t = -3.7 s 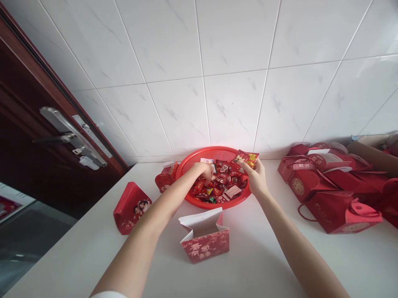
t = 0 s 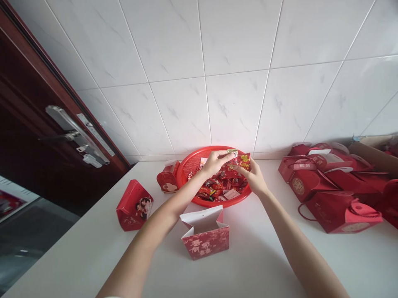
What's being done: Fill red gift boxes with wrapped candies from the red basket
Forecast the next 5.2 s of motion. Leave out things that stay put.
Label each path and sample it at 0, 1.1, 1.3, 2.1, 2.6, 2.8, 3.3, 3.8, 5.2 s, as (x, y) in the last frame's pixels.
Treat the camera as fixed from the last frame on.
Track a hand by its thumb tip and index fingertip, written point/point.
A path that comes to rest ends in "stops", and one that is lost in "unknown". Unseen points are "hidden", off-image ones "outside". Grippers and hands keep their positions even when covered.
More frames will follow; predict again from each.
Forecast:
red candy packet with yellow lettering: (244, 161) (244, 161) (243, 161) (242, 162) (235, 165) (243, 162) (243, 162) (243, 163) (237, 178)
red and gold candy with white circle: (233, 157) (234, 159) (233, 159) (231, 159) (224, 163) (233, 159) (233, 160) (232, 159) (220, 179)
small dark red and white candy: hidden hidden hidden (211, 165) (208, 169) (208, 173) hidden hidden (188, 218)
left hand: (237, 155)/(237, 158) (206, 194)/(212, 182) (212, 191)/(213, 183) (212, 171)/(214, 159) (208, 174)/(210, 163) (204, 177)/(208, 169) (218, 191)/(225, 190) (216, 193)/(215, 192) (202, 219)/(208, 223)
right hand: (234, 165)/(235, 158) (232, 163)/(234, 159) (232, 164)/(234, 158) (230, 164)/(232, 159) (224, 167)/(225, 163) (230, 162)/(233, 159) (231, 163)/(234, 159) (230, 164)/(234, 160) (224, 196)/(221, 181)

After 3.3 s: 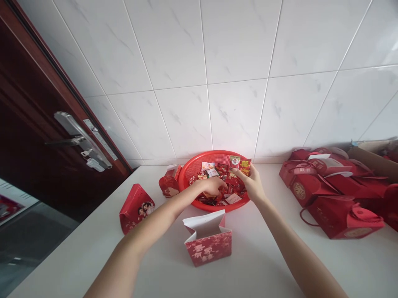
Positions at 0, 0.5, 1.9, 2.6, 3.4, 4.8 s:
red candy packet with yellow lettering: (245, 166) (245, 167) (240, 182) (229, 188) (233, 183) (234, 185)
red and gold candy with white circle: (235, 164) (234, 164) (223, 183) (210, 186) (200, 180) (202, 185)
small red candy with gold picture: hidden hidden (234, 212) (217, 216) (222, 194) (220, 196)
left hand: (220, 195)/(227, 194) (218, 197)/(218, 196) (206, 222)/(212, 226) (214, 201)/(214, 202) (206, 190)/(204, 186) (201, 186)/(201, 178)
right hand: (233, 167)/(236, 163) (233, 168)/(236, 164) (228, 199)/(224, 185) (213, 203)/(214, 190) (221, 198)/(219, 182) (218, 201)/(218, 184)

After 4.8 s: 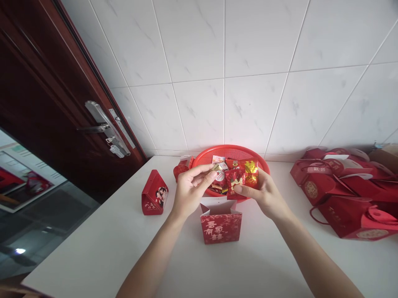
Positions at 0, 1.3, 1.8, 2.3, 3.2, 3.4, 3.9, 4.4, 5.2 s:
red floral gift bag with Chinese characters: (221, 224) (221, 224) (223, 223) (223, 223) (224, 223) (224, 223) (224, 223) (230, 229) (235, 232)
red candy packet with yellow lettering: (250, 173) (241, 190) (246, 196) (248, 186) (249, 174) (249, 174) (264, 168) (251, 199) (258, 181)
small red candy with gold picture: (236, 182) (228, 195) (235, 201) (235, 195) (225, 180) (226, 183) hidden hidden hidden
left hand: (218, 172)/(216, 166) (211, 206)/(214, 210) (214, 227)/(221, 203) (212, 224)/(221, 197) (218, 176)/(217, 183) (222, 178)/(221, 177) (217, 206)/(218, 207) (224, 251)/(237, 212) (227, 253)/(248, 216)
right hand: (234, 186)/(233, 172) (237, 204)/(236, 197) (242, 209)/(233, 198) (239, 203)/(236, 194) (234, 188)/(234, 172) (235, 186)/(233, 172) (249, 181)/(249, 168) (247, 214)/(235, 202) (259, 191)/(246, 169)

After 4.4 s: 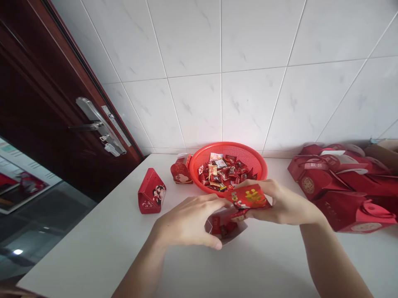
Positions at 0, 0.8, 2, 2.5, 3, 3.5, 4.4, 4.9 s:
red floral gift bag with Chinese characters: (228, 227) (234, 230) (231, 219) (231, 221) (231, 222) (232, 219) (228, 217) (228, 214)
red candy packet with yellow lettering: (249, 197) (256, 179) (232, 192) (224, 201) hidden hidden hidden hidden
left hand: (222, 248)/(235, 209) (225, 251)/(246, 213) (226, 227)/(234, 186) (227, 223)/(234, 186) (223, 234)/(236, 198) (222, 220)/(237, 197) (216, 198)/(220, 192) (219, 196)/(226, 191)
right hand: (245, 212)/(233, 200) (257, 189)/(244, 167) (244, 193)/(236, 191) (242, 195)/(227, 193) (245, 196)/(238, 190) (246, 195)/(250, 201) (244, 202)/(243, 200) (243, 194)/(243, 199)

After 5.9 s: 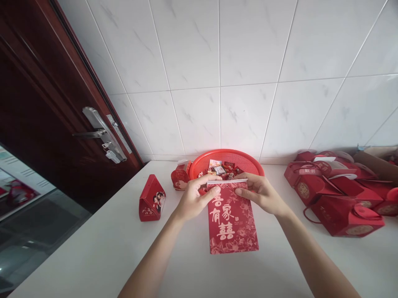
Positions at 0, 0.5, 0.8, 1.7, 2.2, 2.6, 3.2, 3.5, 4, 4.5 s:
red floral gift bag with Chinese characters: (231, 218) (232, 218) (232, 219) (232, 217) (228, 212) (228, 214) (228, 209) (229, 212) stops
left hand: (221, 188)/(221, 181) (224, 191)/(222, 182) (225, 192)/(222, 184) (222, 187)/(222, 183) (222, 186)/(210, 197) (221, 185)/(210, 197) (218, 182)/(211, 194) (224, 186)/(212, 198) (222, 185)/(202, 198) (227, 188)/(206, 200)
right hand: (235, 189)/(231, 186) (236, 188)/(232, 182) (236, 193)/(233, 187) (236, 184)/(231, 187) (237, 184)/(235, 185) (238, 186)/(237, 189) (240, 182)/(242, 189) (236, 185)/(233, 189) (237, 184)/(237, 190) (233, 187)/(236, 192)

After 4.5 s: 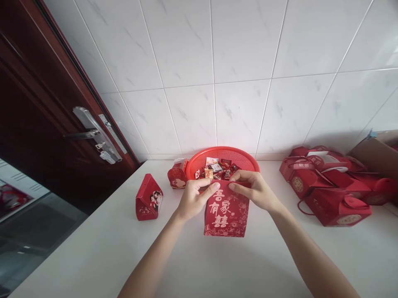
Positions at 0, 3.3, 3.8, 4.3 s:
red gift box with couple picture: (149, 198) (149, 198) (149, 198) (174, 210)
left hand: (222, 184)/(202, 197) (205, 186)/(209, 184) (150, 186)/(142, 181) (160, 187)/(160, 186)

